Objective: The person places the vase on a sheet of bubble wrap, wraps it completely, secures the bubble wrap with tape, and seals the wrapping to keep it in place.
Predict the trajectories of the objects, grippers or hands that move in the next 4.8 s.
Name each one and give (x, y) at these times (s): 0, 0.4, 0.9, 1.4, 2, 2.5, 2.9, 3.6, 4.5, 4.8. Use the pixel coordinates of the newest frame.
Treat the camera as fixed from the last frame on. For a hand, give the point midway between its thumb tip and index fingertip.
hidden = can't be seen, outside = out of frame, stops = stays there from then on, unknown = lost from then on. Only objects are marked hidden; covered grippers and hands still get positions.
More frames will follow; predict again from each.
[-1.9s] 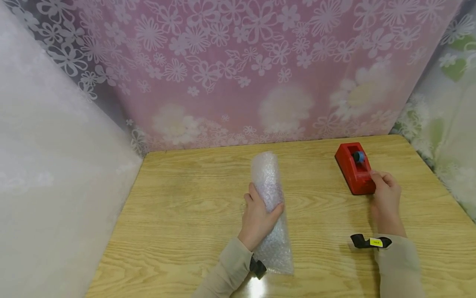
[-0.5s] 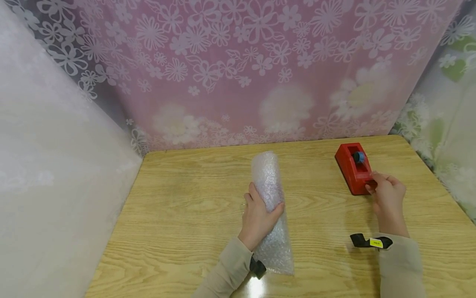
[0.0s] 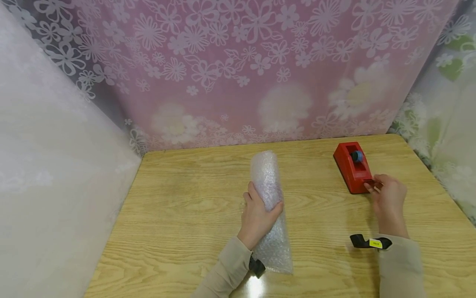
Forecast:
piece of clear tape: hidden hidden hidden hidden (369, 180) (368, 182) (368, 183) (368, 188) (316, 185) (301, 184)
right hand: (378, 172) (378, 173) (379, 177) (384, 177) (374, 187) (374, 186) (374, 185) (375, 189) (322, 189) (310, 189)

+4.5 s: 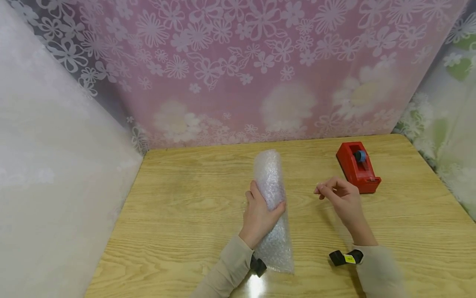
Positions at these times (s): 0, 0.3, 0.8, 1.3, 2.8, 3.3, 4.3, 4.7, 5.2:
piece of clear tape: (319, 185) (304, 184) (293, 188) (281, 184) (274, 189) (275, 189) (278, 189) stops
right hand: (325, 189) (313, 189) (302, 193) (288, 187) (283, 190) (284, 192) (289, 192) stops

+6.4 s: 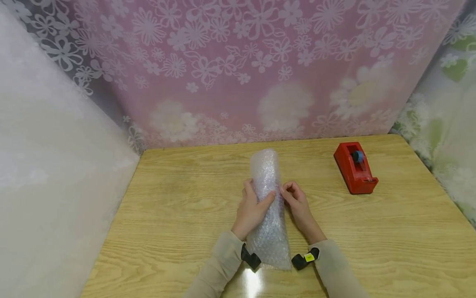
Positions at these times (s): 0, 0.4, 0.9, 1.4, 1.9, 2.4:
bubble-wrapped vase: (268, 207) (267, 202) (265, 194) stops
left hand: (268, 184) (267, 180) (266, 172) (265, 169) (267, 173) (266, 176)
right hand: (285, 189) (283, 186) (281, 178) stops

